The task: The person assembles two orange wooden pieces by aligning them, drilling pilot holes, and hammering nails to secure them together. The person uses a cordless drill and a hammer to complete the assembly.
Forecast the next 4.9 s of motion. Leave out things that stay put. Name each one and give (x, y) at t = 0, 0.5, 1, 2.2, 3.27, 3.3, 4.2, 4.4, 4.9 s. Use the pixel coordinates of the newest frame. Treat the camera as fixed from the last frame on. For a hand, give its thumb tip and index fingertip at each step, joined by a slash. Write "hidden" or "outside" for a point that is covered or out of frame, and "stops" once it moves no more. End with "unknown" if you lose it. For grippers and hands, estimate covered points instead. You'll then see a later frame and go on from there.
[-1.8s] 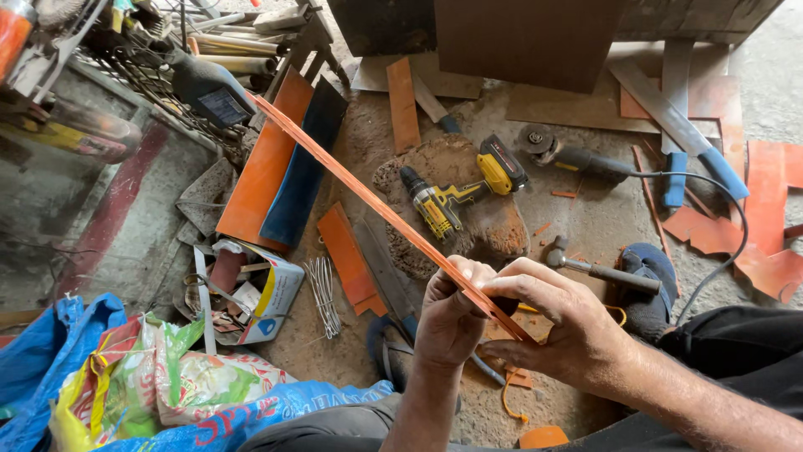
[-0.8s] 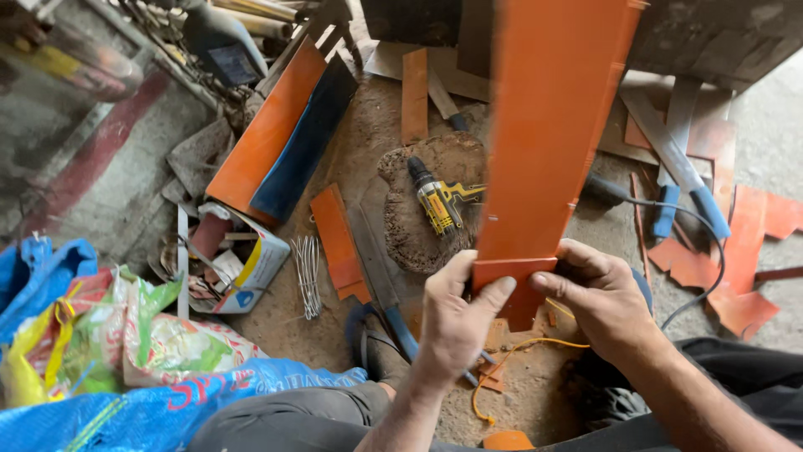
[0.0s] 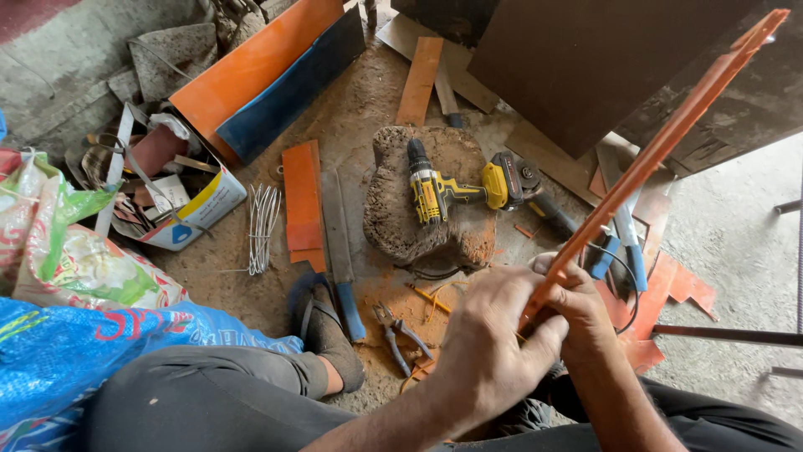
long orange panel with short cross piece: (647, 169) (530, 172) (383, 197) (426, 211) (431, 219) stops
yellow and black cordless drill: (454, 188) (454, 188) (454, 188) (503, 268) (482, 265) (483, 266) (455, 256) (447, 256) (448, 261)
left hand: (555, 321)/(540, 286) (495, 256)/(494, 254) (397, 248)/(396, 258) (431, 257)/(431, 265) (434, 255)/(434, 263) (433, 254)/(433, 263) (441, 255)/(431, 263) (441, 255)/(439, 265) (441, 254)/(439, 263)
right hand: (548, 281)/(541, 264) (514, 272)/(510, 254) (512, 214)/(520, 209) (507, 292)/(510, 277) (491, 297)/(495, 281) (492, 297)/(495, 282) (490, 285)/(489, 269) (487, 286)/(484, 269) (490, 292)/(491, 278)

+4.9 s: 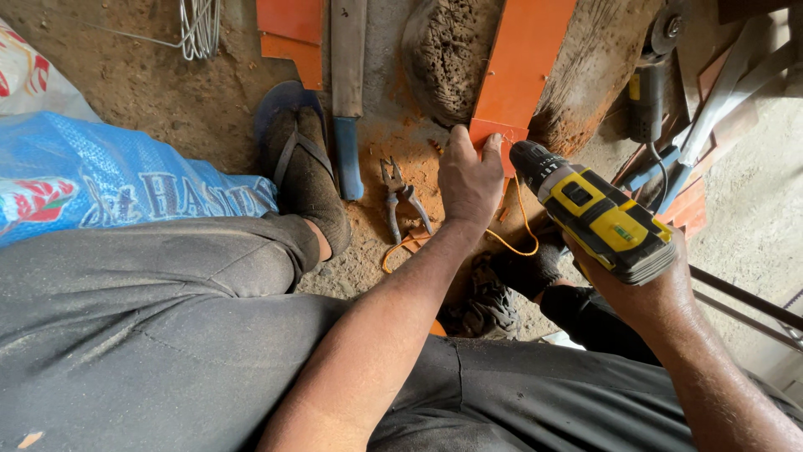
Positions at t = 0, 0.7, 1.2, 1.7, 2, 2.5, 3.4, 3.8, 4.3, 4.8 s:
long orange panel with short cross piece: (521, 65) (522, 65) (532, 63) (533, 63) (535, 65) (533, 65) outside (515, 20) (510, 15) outside
yellow and black cordless drill: (600, 216) (599, 217) (598, 211) (588, 214) (579, 209) (630, 236) (624, 81) (650, 102) stops
left hand: (496, 134)/(481, 143) (499, 134)/(483, 143) (499, 138)/(480, 143) (499, 136)/(479, 142) (500, 138)/(484, 142) (495, 139)/(472, 143) outside outside outside outside
right hand: (568, 242)/(577, 222) (565, 243)/(575, 222) (578, 249)/(590, 226) (584, 247)/(590, 214) (582, 241)/(596, 200) (603, 259)/(617, 237) (621, 69)/(664, 50) (458, 190)/(461, 165) (409, 209)/(405, 188) (377, 167)/(376, 160)

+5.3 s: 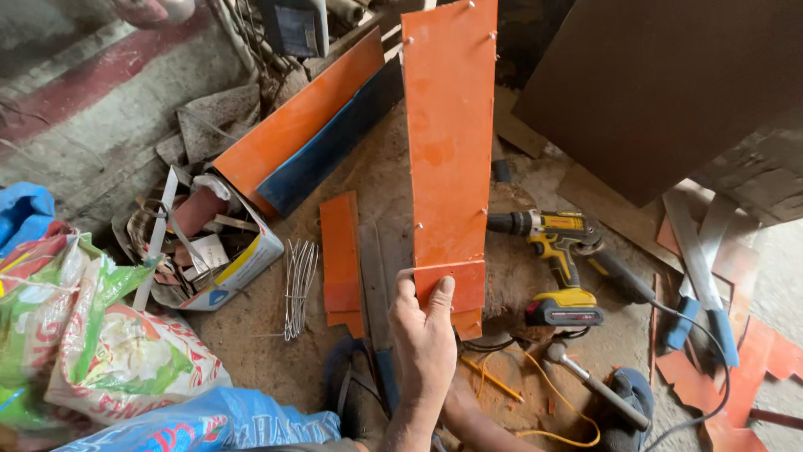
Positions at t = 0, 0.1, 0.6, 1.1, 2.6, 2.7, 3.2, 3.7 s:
long orange panel with short cross piece: (449, 163) (476, 169) (619, 188) (700, 229) (577, 245) (499, 235) (430, 259) (432, 302)
small metal nail: hidden hidden (625, 362) (658, 393) (575, 371) hidden hidden hidden
left hand: (447, 280)/(439, 280) (467, 284)/(458, 280) (572, 334)/(557, 332) (630, 384)/(611, 375) (557, 344)/(540, 340) (500, 316)/(487, 323) (439, 314)/(431, 320) (413, 289)/(407, 287)
right hand: (453, 358)/(447, 351) (470, 361)/(464, 352) (651, 376)/(645, 357) (680, 401)/(660, 386) (665, 361)/(670, 352) (684, 351)/(676, 349) (583, 382)/(584, 359) (517, 424)/(511, 420)

